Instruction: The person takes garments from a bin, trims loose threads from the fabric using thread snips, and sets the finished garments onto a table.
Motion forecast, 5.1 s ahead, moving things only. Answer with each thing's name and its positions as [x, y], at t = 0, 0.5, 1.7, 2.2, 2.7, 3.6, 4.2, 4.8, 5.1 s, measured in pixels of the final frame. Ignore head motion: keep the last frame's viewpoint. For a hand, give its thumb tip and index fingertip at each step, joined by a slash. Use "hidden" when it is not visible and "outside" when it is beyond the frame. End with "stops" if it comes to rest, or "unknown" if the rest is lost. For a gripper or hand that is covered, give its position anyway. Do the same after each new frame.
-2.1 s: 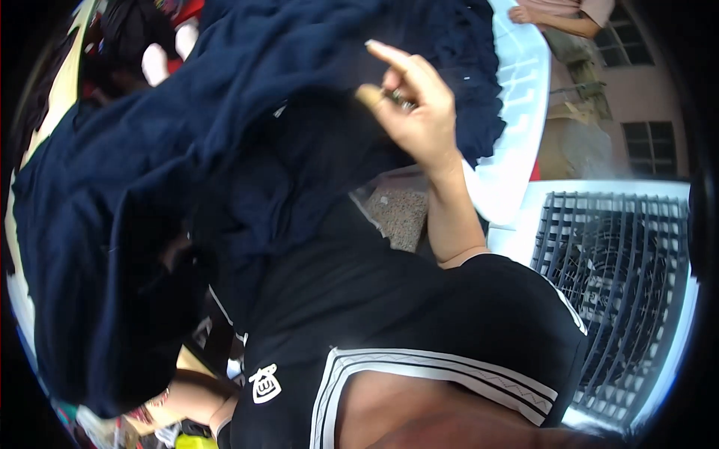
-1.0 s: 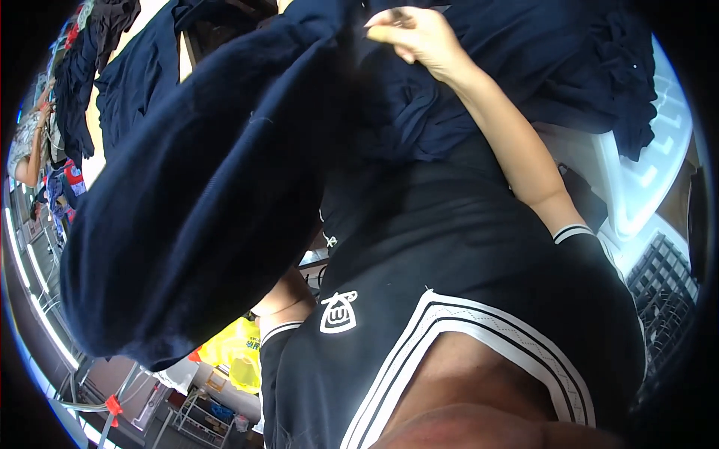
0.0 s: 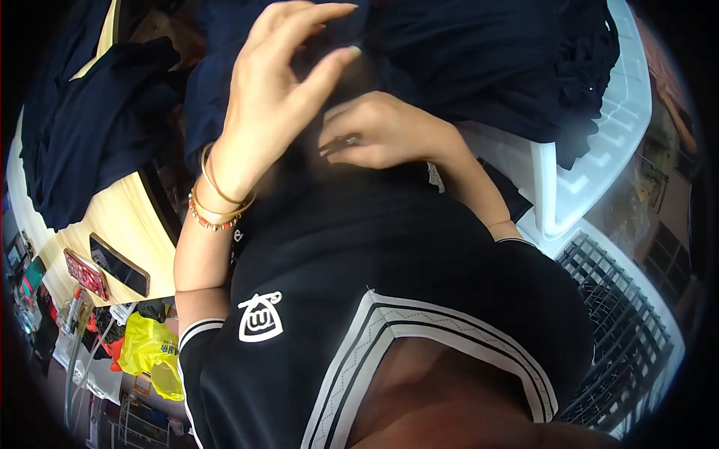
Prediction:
metal thread snips: [340, 143] [381, 93] [377, 54] [358, 50] [349, 47] [419, 50] [380, 59] [401, 48] [411, 31]
navy buttoned garment: [326, 79] [308, 102] [306, 84] [307, 90] [308, 95] [337, 95] [336, 93] [339, 93] [342, 105]
left hand: [345, 54]/[351, 8] [301, 53]/[301, 41] [284, 54]/[298, 37] unknown
right hand: [336, 158]/[331, 150] [341, 115]/[328, 78] [351, 70]/[356, 9] [342, 64]/[345, 7] [348, 60]/[347, 17] [385, 59]/[382, 17] [374, 76]/[364, 36] [363, 65]/[364, 26] [369, 37]/[383, 34]

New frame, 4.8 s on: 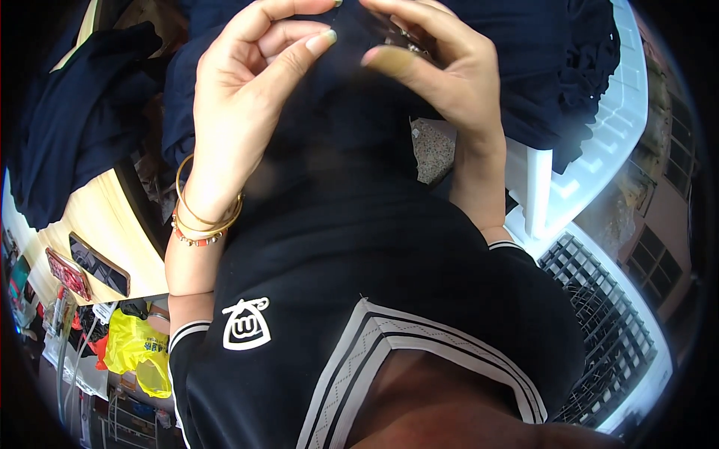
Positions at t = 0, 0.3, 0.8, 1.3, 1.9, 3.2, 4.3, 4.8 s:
metal thread snips: [407, 39] [420, 22] [459, 30] [515, 51] [415, 37] [486, 36] [500, 22] [382, 36]
navy buttoned garment: [331, 84] [333, 97] outside outside [316, 74] [46, 165] stops
navy buttoned garment: hidden hidden hidden hidden hidden hidden [344, 62] [297, 93]
left hand: [312, 43]/[315, 3] [327, 68]/[315, 29] [349, 51]/[341, 40] [383, 50]/[385, 39] outside [367, 49]/[384, 32] unknown
right hand: [362, 55]/[366, 11] [371, 24]/[387, 23] [412, 16]/[431, 14] [471, 26]/[499, 18] [404, 46]/[418, 1] [459, 48]/[486, 10] [471, 22]/outside [363, 50]/[360, 15]

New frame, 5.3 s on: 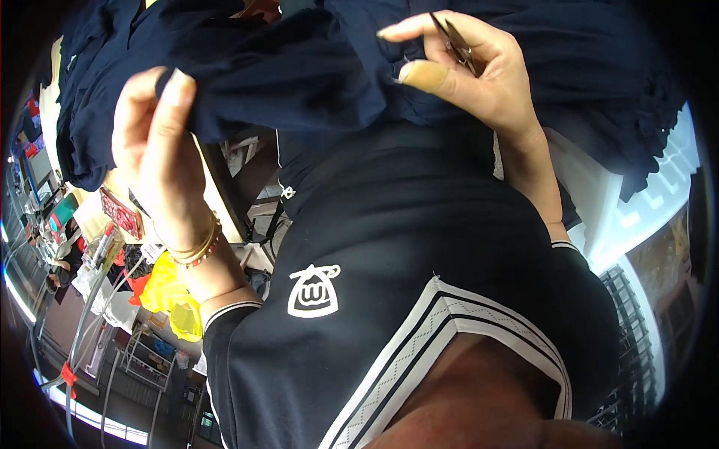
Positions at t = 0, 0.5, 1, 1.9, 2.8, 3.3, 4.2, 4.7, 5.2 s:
metal thread snips: [456, 45] [418, 81] [410, 35] [492, 53] [487, 14] [488, 9] [448, 24] stops
navy buttoned garment: [303, 79] [365, 48] [382, 22] [358, 64] [427, 48] [409, 35] [414, 34] [409, 35] [405, 39]
left hand: [177, 84]/[170, 73] outside outside [152, 77]/[160, 44] [411, 59]/[413, 0] [361, 12]/outside [377, 14]/[391, 3] [375, 17]/[387, 4] [385, 19]/[396, 4]
right hand: [404, 79]/[391, 36] [355, 117]/[352, 72] [347, 46]/[368, 25] [454, 113]/[443, 60] [451, 32]/[445, 24] [456, 16]/outside [440, 41]/[440, 1] stops

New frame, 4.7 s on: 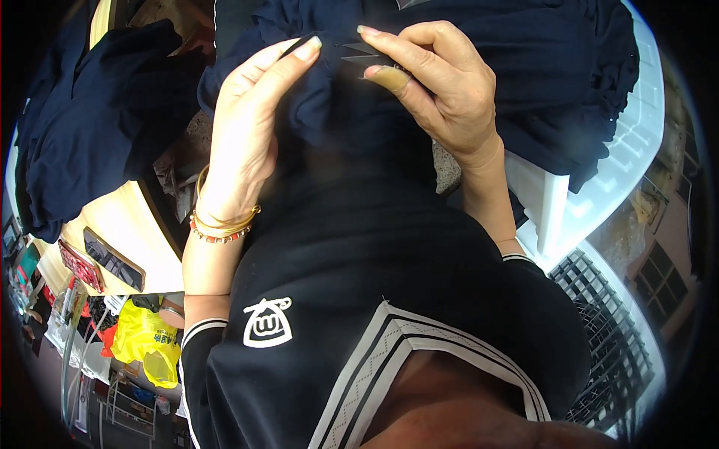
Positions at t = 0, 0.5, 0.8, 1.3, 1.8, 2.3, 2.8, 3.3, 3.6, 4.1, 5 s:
metal thread snips: [376, 56] [376, 53] [376, 54] [392, 60] [430, 52] [354, 73] [349, 74] [397, 70] [432, 39] [346, 66] [364, 63]
navy buttoned garment: [331, 84] [330, 87] [332, 89] [329, 97] [328, 88] [312, 106] [313, 114] [321, 105] [329, 81] [310, 103] [313, 104]
left hand: [304, 56]/[317, 39] [314, 57]/[326, 39] [316, 57]/[329, 41] [316, 58]/[334, 44] [276, 72]/[291, 53] [286, 70]/[293, 18] [317, 54]/outside [300, 85]/[318, 22] [274, 82]/[289, 62] [273, 81]/[292, 59] [269, 77]/[284, 55]
right hand: [368, 76]/[368, 36] [369, 71]/[369, 33] [371, 68]/[369, 33] [363, 77]/[364, 37] [394, 54]/[402, 40] [346, 91]/[328, 45] [348, 90]/[328, 47] [353, 86]/[358, 63] [392, 41]/[398, 18] [340, 87]/[323, 51] [355, 73]/[340, 32]

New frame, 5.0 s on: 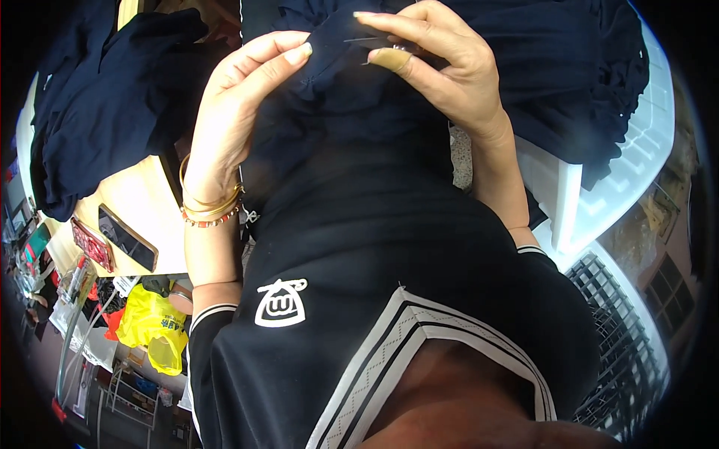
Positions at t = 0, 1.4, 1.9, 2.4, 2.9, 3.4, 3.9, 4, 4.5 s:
metal thread snips: [385, 44] [459, 29] [510, 43] [459, 51] [420, 61] [461, 97] [530, 214] [610, 208] [539, 106]
navy buttoned garment: [337, 84] [346, 88] [192, 75] [113, 89] stops
navy buttoned garment: hidden hidden [404, 86] [404, 86] [345, 95] [518, 41] [535, 57] [547, 46] [240, 118]
left hand: [296, 57]/[311, 39] [266, 76]/[275, 61] unknown
right hand: [377, 54]/[364, 15] [417, 31]/outside [467, 1]/outside [435, 35]/[442, 4] [380, 76]/[377, 37] [420, 94]/[407, 60] [461, 194]/[473, 172] [564, 167]/[572, 147] [480, 77]/[519, 27]

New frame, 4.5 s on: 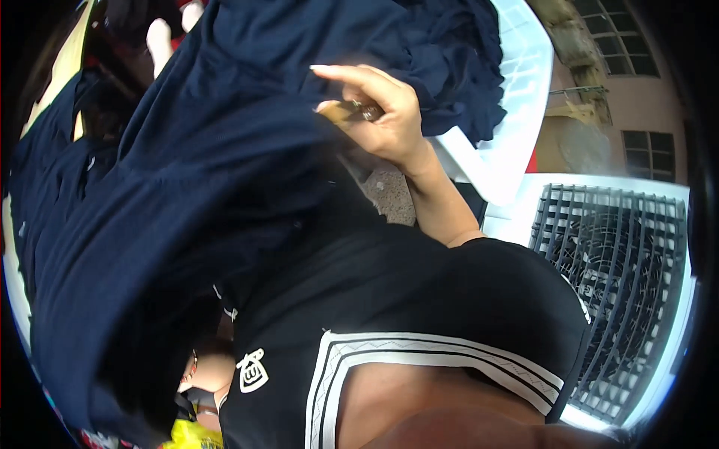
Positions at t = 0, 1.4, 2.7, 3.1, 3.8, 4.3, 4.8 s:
metal thread snips: [359, 110] hidden [308, 89] [257, 116] [253, 116] [302, 83] [240, 121]
navy buttoned garment: [185, 213] [251, 136] [250, 167] [239, 162] [243, 164] [251, 157] [243, 170]
left hand: [115, 206]/[131, 174] [326, 175]/[325, 158] [213, 156]/[222, 139] [208, 142]/[214, 130] [218, 137]/[225, 125] [209, 141]/[215, 136] [208, 139]/[218, 128]
right hand: [313, 122]/[314, 75] outside [288, 117]/[278, 106] [252, 126]/[239, 91] [251, 128]/[236, 109] [276, 101]/[278, 89] [249, 133]/[226, 113]

